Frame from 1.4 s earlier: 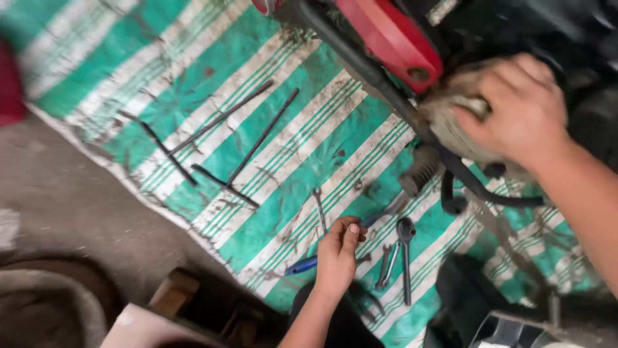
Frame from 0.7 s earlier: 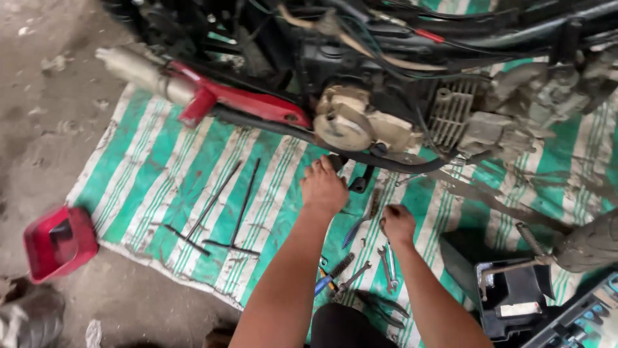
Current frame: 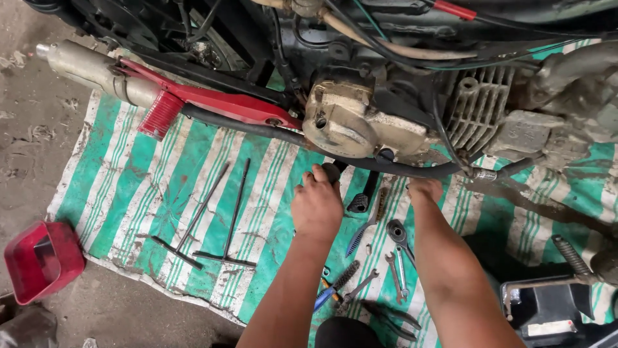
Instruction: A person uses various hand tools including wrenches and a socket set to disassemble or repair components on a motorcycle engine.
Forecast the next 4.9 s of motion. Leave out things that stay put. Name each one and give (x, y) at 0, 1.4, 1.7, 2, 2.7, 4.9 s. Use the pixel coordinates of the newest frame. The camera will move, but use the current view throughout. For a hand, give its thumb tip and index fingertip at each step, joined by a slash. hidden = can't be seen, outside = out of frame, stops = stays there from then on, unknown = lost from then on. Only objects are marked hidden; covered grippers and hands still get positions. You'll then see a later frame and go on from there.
left hand: (338, 187)/(312, 168) (339, 186)/(320, 180) stops
right hand: (412, 183)/(412, 194) (424, 185)/(420, 182) (426, 183)/(422, 180) (426, 182)/(420, 179) (436, 181)/(430, 180) unknown

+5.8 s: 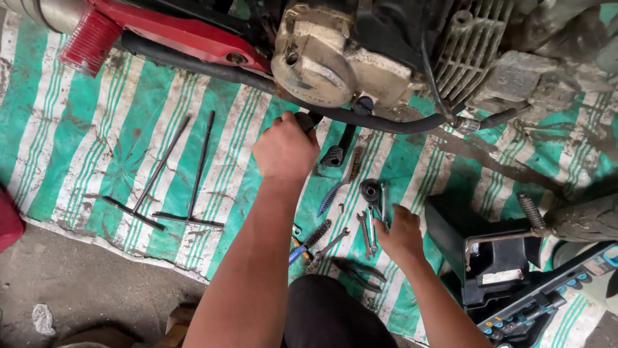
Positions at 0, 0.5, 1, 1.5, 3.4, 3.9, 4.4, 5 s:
left hand: (312, 135)/(291, 130) (313, 136)/(290, 129) (313, 139)/(290, 132) (240, 281)/(214, 253) outside/(233, 333) unknown
right hand: (374, 220)/(392, 208) (326, 188)/(346, 150) (329, 160)/(338, 154) (333, 156)/(343, 139) outside outside outside outside

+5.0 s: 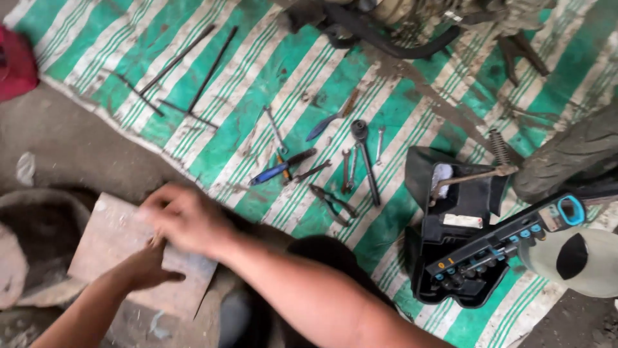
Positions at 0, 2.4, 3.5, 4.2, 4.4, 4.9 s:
black and blue socket holder rack: (502, 242) (502, 242) (502, 242) (502, 242) (487, 240) (552, 291)
right hand: (142, 211)/(147, 213) (368, 181)/(370, 181) outside (465, 245)/(505, 268) (447, 234)/(499, 262) (504, 305)/(512, 286)

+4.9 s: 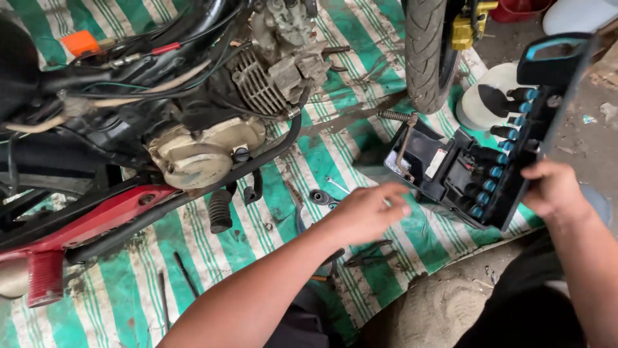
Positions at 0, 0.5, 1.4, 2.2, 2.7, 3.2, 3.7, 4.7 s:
black and blue socket holder rack: (526, 135) (420, 239) (417, 226) (453, 223) (475, 226) (452, 222) (433, 240) (445, 228)
black socket: (518, 106) (397, 209) (407, 188) (387, 169) (353, 164) (409, 196) (405, 207) (430, 196)
black socket with yellow mark: (521, 94) (398, 193) (411, 169) (452, 171) (473, 170) (431, 178) (413, 188) (437, 180)
left hand: (408, 210)/(408, 193) (387, 176)/(396, 171) (407, 178)/(411, 185) (400, 180)/(395, 155) (370, 170)/(369, 160) (419, 195)/(414, 186) (418, 206)/(410, 204) (389, 186)/(406, 208)
right hand: (524, 171)/(510, 157) (446, 273)/(425, 251) (428, 233)/(408, 222) (453, 240)/(432, 226) (472, 243)/(453, 226) (441, 248)/(417, 223) (426, 245)/(406, 234) (453, 236)/(422, 234)

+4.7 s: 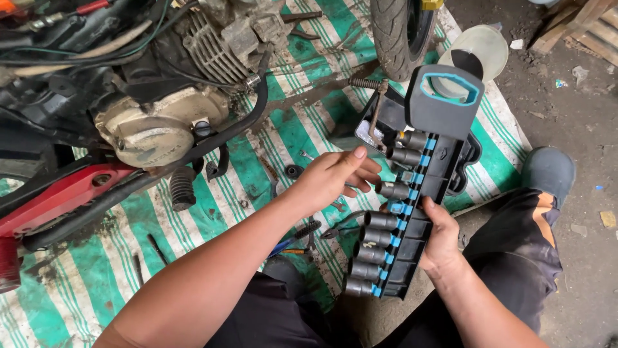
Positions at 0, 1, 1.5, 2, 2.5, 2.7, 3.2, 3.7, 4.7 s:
black and blue socket holder rack: (415, 184) (543, 181) (565, 168) (556, 171) (534, 197) (534, 202) (526, 199) (398, 187) (392, 180)
black socket: (406, 158) (563, 141) (589, 113) (575, 142) (564, 165) (561, 179) (549, 180) (471, 168) (375, 154)
black socket with yellow mark: (411, 140) (571, 132) (609, 100) (599, 124) (581, 143) (579, 156) (565, 157) (379, 149) (379, 137)
left hand: (361, 145)/(380, 169) (325, 119)/(332, 106) (334, 124)/(342, 117) (331, 131)/(343, 125) (336, 135)/(344, 130) (335, 137)/(344, 131) (342, 137)/(349, 131) (391, 146)/(385, 142) (364, 132)/(374, 135)
right hand: (428, 195)/(398, 197) (563, 164)/(541, 155) (564, 181)/(541, 150) (542, 206)/(506, 164) (527, 221)/(488, 194) (528, 226)/(486, 205) (516, 227)/(476, 208) (396, 210)/(392, 202) (390, 211)/(388, 197)

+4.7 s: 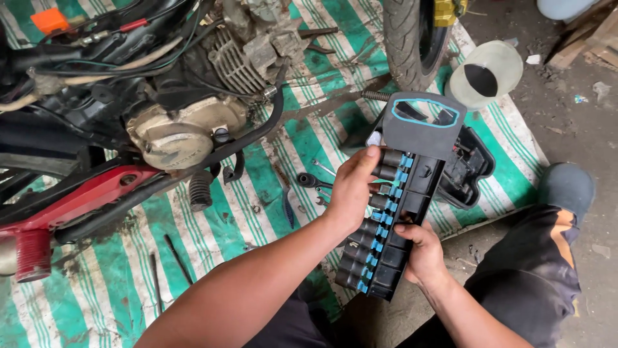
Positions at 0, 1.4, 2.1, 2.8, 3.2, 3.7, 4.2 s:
black and blue socket holder rack: (402, 198) (458, 201) (466, 209) (472, 207) (469, 203) (413, 227) (379, 238)
black socket: (385, 172) (443, 173) (442, 188) (454, 179) (452, 175) (396, 202) (358, 211)
black socket with yellow mark: (388, 157) (281, 105) (279, 101) (302, 112) (437, 138) (399, 187) hidden
left hand: (373, 151)/(384, 154) (288, 106)/(281, 108) (287, 95)/(283, 102) (306, 112)/(300, 106) (442, 146)/(438, 135) (408, 195)/(398, 183) (393, 196)/(394, 176)
right hand: (399, 229)/(397, 215) (451, 234)/(453, 226) (451, 264)/(459, 248) (467, 240)/(469, 229) (462, 238)/(455, 218) (415, 262)/(410, 240) (384, 248)/(369, 237)

